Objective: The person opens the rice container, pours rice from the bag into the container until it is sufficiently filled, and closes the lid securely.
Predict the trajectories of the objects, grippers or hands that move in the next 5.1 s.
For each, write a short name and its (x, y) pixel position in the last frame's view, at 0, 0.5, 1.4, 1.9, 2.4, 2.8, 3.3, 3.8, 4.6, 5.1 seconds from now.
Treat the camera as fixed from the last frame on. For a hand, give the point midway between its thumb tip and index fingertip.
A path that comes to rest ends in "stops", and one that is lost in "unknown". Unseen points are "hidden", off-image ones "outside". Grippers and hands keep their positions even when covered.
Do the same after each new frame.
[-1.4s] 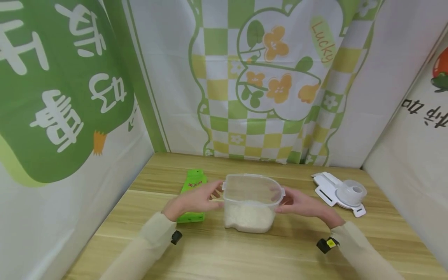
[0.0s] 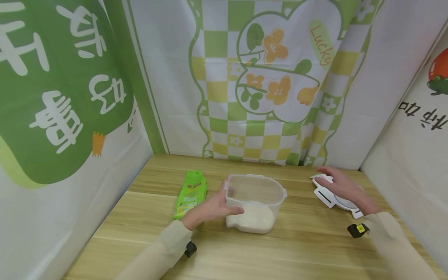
white lid with clear measuring cup: (335, 195) (335, 195) (335, 195) (335, 193) (335, 193) (337, 191) (333, 189) (324, 182) (310, 174) (293, 172)
right hand: (308, 173) (320, 176) (330, 183) (332, 184) (336, 183) (340, 180) (339, 176) (332, 173) (320, 163) (308, 159)

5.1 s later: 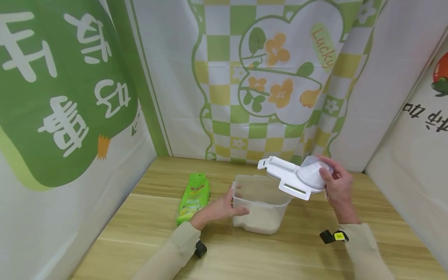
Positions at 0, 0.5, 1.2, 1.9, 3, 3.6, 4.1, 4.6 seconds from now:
clear plastic rice container: (260, 205) (260, 211) (259, 216) stops
white lid with clear measuring cup: (295, 175) (280, 181) (268, 185) (262, 188) stops
left hand: (238, 196) (238, 196) (239, 195) (241, 197) (240, 198) (223, 180) (230, 177) (238, 186)
right hand: (311, 162) (297, 166) (281, 169) (274, 171) (275, 174) (283, 181) (273, 200) (269, 198)

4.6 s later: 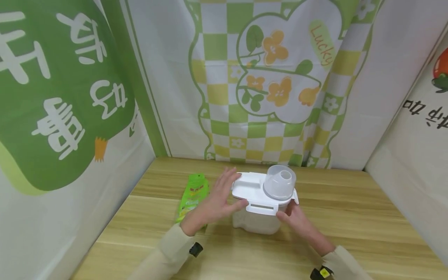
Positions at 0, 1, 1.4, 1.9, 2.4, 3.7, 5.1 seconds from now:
left hand: (237, 186) (241, 191) (244, 193) (247, 198) stops

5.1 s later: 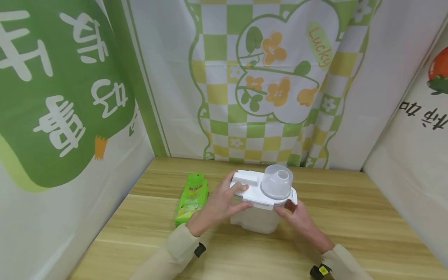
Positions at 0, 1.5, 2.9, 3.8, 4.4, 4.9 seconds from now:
left hand: (242, 197) (238, 187) (235, 185) (251, 192) stops
right hand: (270, 198) (274, 186) (269, 194) (266, 194) stops

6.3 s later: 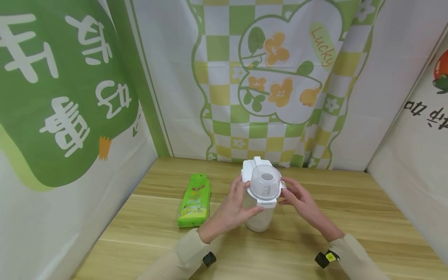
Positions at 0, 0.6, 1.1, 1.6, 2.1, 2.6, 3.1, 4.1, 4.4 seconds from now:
clear plastic rice container: (260, 219) (262, 219) (262, 220) (261, 218) (261, 222) (257, 217) (254, 217) (257, 210) (258, 209)
left hand: (249, 189) (251, 196) (250, 193) (250, 191) (255, 194) (247, 193) (240, 190) (233, 178) (234, 177)

